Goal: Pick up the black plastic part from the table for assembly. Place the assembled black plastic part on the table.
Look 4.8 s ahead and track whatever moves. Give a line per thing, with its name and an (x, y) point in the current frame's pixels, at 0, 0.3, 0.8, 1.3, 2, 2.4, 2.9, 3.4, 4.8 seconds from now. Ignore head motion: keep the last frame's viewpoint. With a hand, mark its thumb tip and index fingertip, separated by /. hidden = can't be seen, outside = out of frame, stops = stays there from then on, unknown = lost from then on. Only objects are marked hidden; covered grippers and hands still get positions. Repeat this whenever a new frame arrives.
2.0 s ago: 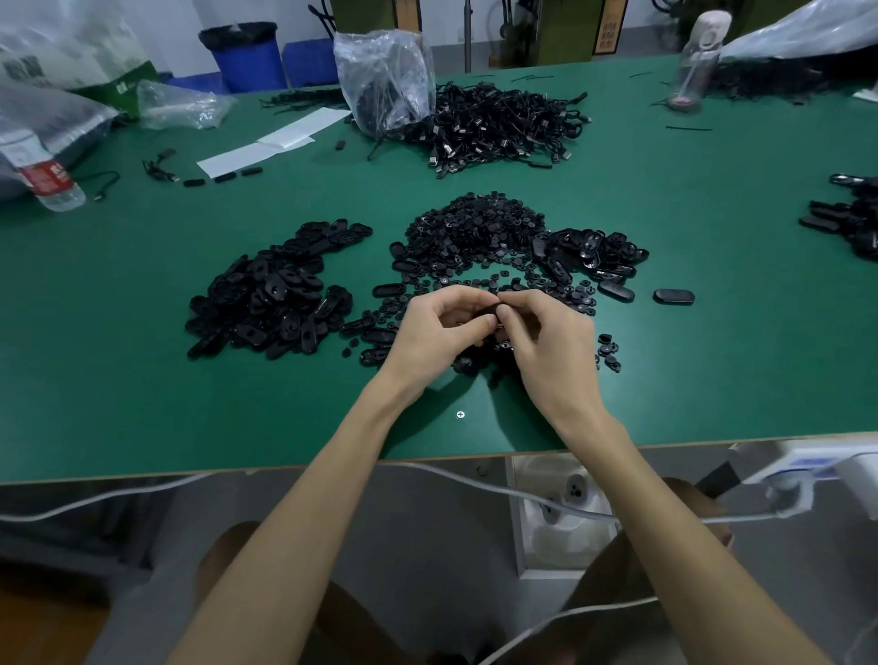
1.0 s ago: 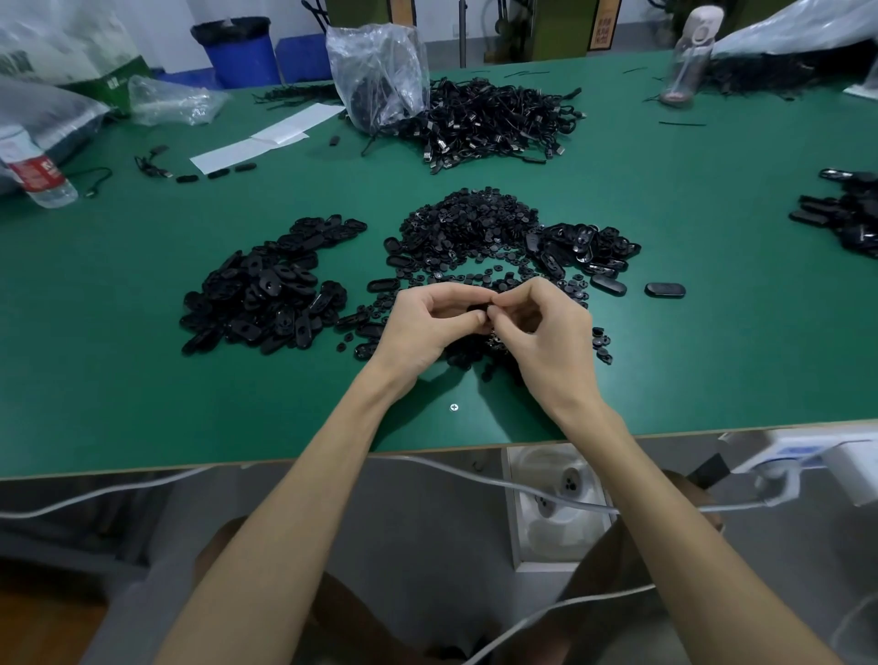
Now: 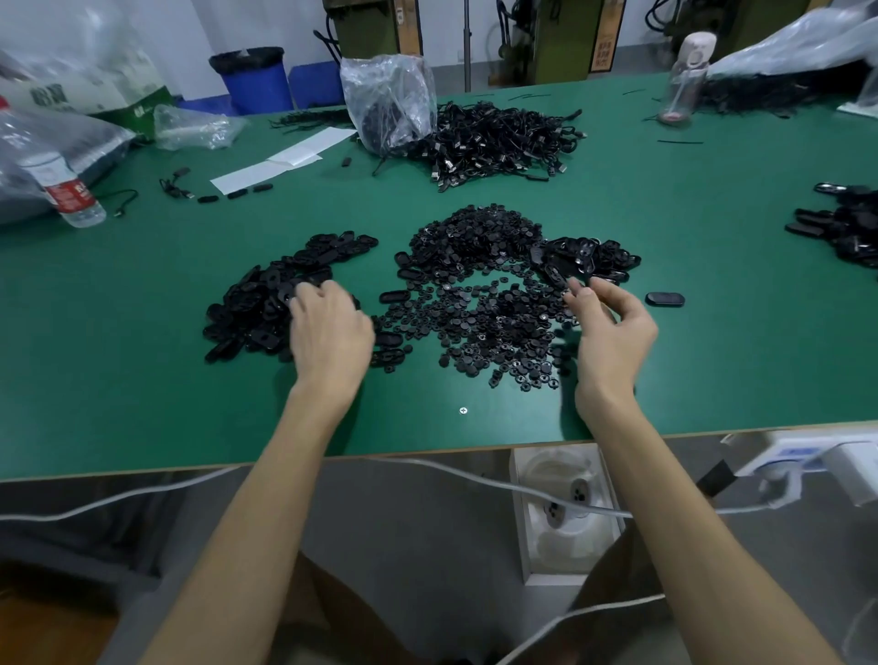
black oval plastic part: hidden hidden hidden (441, 308) (460, 319) (455, 316) (467, 313) (468, 312) (486, 313)
left hand: (347, 311)/(338, 299) (321, 338)/(317, 340) (297, 334)/(307, 315) (432, 305)/(444, 290) (460, 315)/(469, 298) (457, 330)/(466, 297) (466, 319)/(476, 300) (458, 306)/(472, 306) (487, 322)/(489, 322)
right hand: (586, 291)/(592, 283) (568, 300)/(591, 274) (492, 339)/(486, 333) (511, 309)/(514, 312) (525, 310)/(514, 299) (514, 306)/(513, 298) (501, 318)/(494, 306) (504, 313)/(503, 306) (500, 315)/(505, 316)

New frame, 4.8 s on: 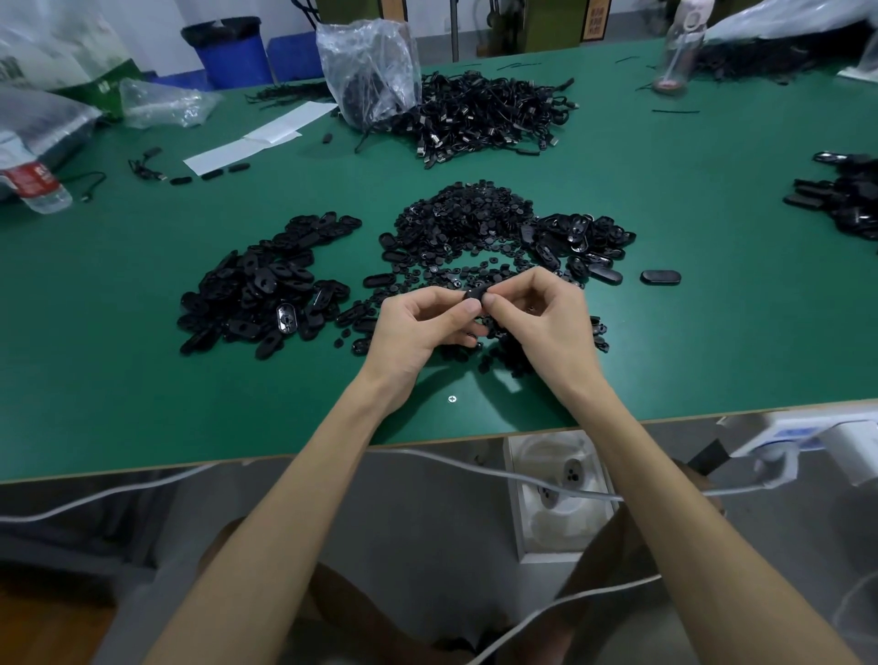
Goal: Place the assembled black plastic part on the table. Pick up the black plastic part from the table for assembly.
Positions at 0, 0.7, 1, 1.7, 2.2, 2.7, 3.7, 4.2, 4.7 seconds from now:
black oval plastic part: (475, 296) (473, 299) (475, 305) (466, 312) (477, 310) (555, 276) hidden hidden hidden
black oval plastic part: (285, 318) (285, 318) (285, 318) (285, 318) (285, 318) (285, 318) (390, 292) (457, 290) (470, 296)
left hand: (475, 306)/(478, 306) (466, 305)/(471, 308) (475, 315)/(478, 318) (465, 325)/(480, 317) (473, 315)/(480, 311) (417, 288)/(427, 281) (397, 295)/(393, 294) (466, 300)/(463, 299) (481, 310)/(475, 283)
right hand: (489, 298)/(494, 299) (493, 292)/(486, 286) (492, 292)/(484, 291) (479, 306)/(480, 304) (487, 298)/(487, 298) (570, 273)/(567, 268) (492, 309)/(496, 301) (508, 293)/(504, 281) (499, 293)/(498, 271)

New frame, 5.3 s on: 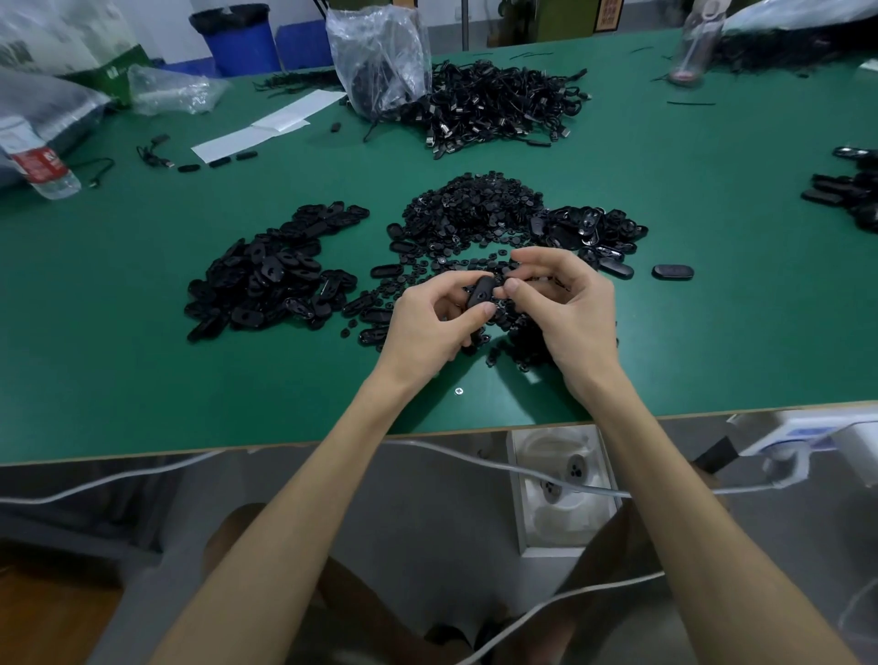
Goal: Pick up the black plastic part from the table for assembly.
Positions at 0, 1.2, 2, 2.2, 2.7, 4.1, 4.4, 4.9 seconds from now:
black oval plastic part: (480, 292) (488, 281) (488, 290) (471, 281) (464, 277) (491, 284) (565, 261) hidden
left hand: (489, 305)/(487, 278) (473, 292)/(472, 283) (482, 300)/(480, 289) (463, 295)/(465, 283) (461, 291)/(460, 287) (481, 295)/(480, 283) (375, 280)/(381, 259) (330, 282)/(321, 278)
right hand: (508, 286)/(514, 259) (505, 286)/(519, 272) (507, 289)/(503, 280) (500, 292)/(484, 268) (489, 294)/(483, 246) (513, 280)/(514, 276) (576, 267)/(576, 259) (535, 278)/(546, 247)

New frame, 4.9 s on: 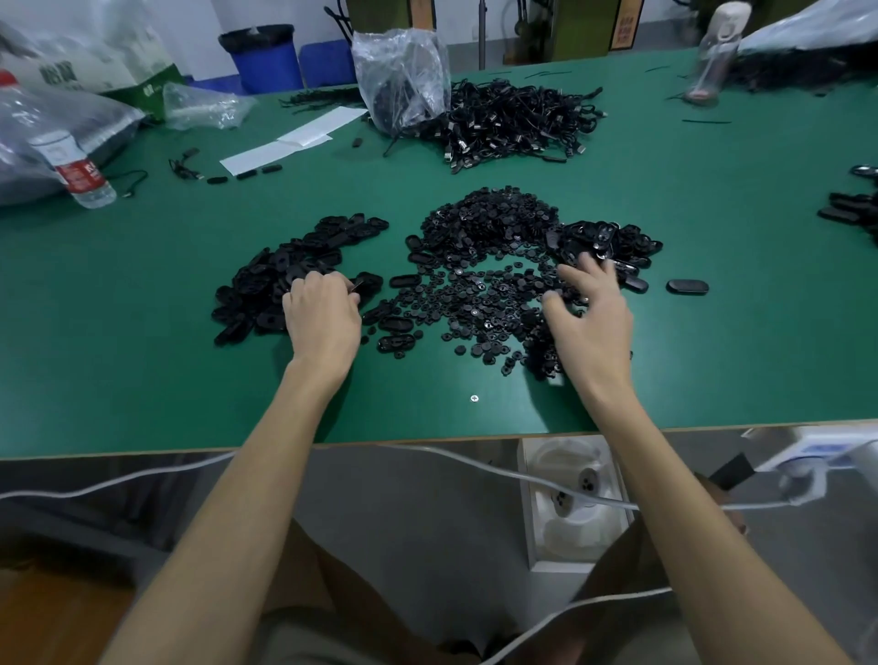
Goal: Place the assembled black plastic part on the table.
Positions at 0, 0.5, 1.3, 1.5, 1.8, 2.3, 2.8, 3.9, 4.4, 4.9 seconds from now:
black oval plastic part: hidden (459, 293) (502, 298) (501, 298) (505, 298) (496, 296) (475, 277) (487, 302) (491, 300) (494, 301)
left hand: (350, 291)/(341, 287) (472, 289)/(470, 299) (494, 301)/(498, 286) (492, 300)/(498, 286) (494, 301)/(499, 287) (487, 303)/(491, 292) (473, 293)/(472, 277) (477, 304)/(490, 292) (478, 305)/(494, 287) (493, 308)/(497, 291)
right hand: (551, 290)/(561, 260) (504, 323)/(507, 321) (524, 294)/(526, 277) (520, 299)/(523, 278) (525, 296)/(525, 278) (529, 293)/(522, 284) (520, 294)/(518, 286) (512, 304)/(511, 296) (512, 303)/(514, 295) (509, 307)/(512, 303)

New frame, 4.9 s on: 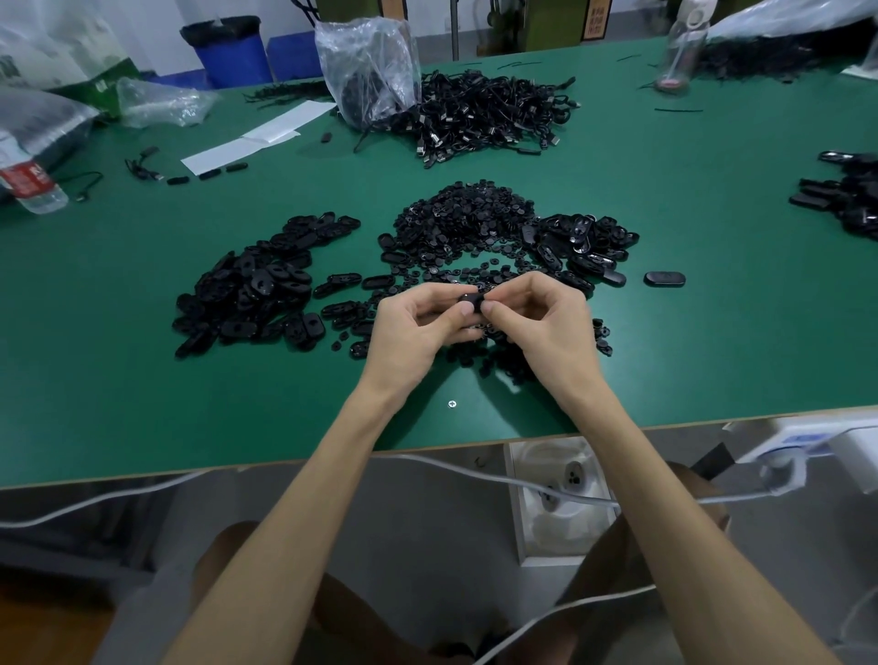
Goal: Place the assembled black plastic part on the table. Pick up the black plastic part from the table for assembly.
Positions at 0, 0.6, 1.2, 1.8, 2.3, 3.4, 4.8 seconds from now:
left hand: (468, 309)/(472, 290) (470, 308)/(474, 290) (455, 303)/(454, 289) (468, 314)/(467, 301) (463, 320)/(470, 306) (322, 312)/(308, 300) (481, 306)/(480, 286)
right hand: (485, 307)/(488, 303) (485, 305)/(489, 301) (478, 309)/(465, 294) (485, 308)/(482, 301) (481, 315)/(481, 309) (553, 283)/(591, 250) (522, 283)/(514, 275)

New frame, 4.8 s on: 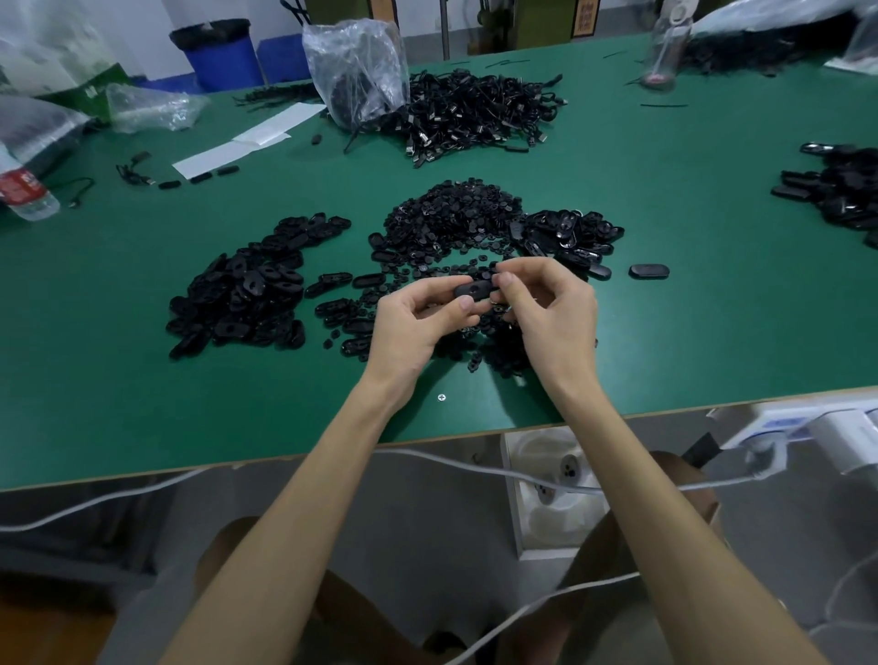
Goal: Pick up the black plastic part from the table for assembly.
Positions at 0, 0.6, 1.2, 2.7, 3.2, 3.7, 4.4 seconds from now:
black oval plastic part: (473, 291) (466, 289) (447, 281) (469, 290) (470, 291) (473, 290) (472, 300)
left hand: (468, 301)/(467, 282) (466, 301)/(453, 296) (447, 291)/(458, 270) (461, 292)/(454, 296) (468, 300)/(459, 288) (462, 299)/(460, 284) (466, 310)/(468, 299)
right hand: (507, 278)/(500, 270) (489, 290)/(488, 280) (488, 287)/(480, 276) (485, 292)/(483, 288) (487, 295)/(483, 291) (498, 279)/(487, 266) (480, 290)/(479, 291)

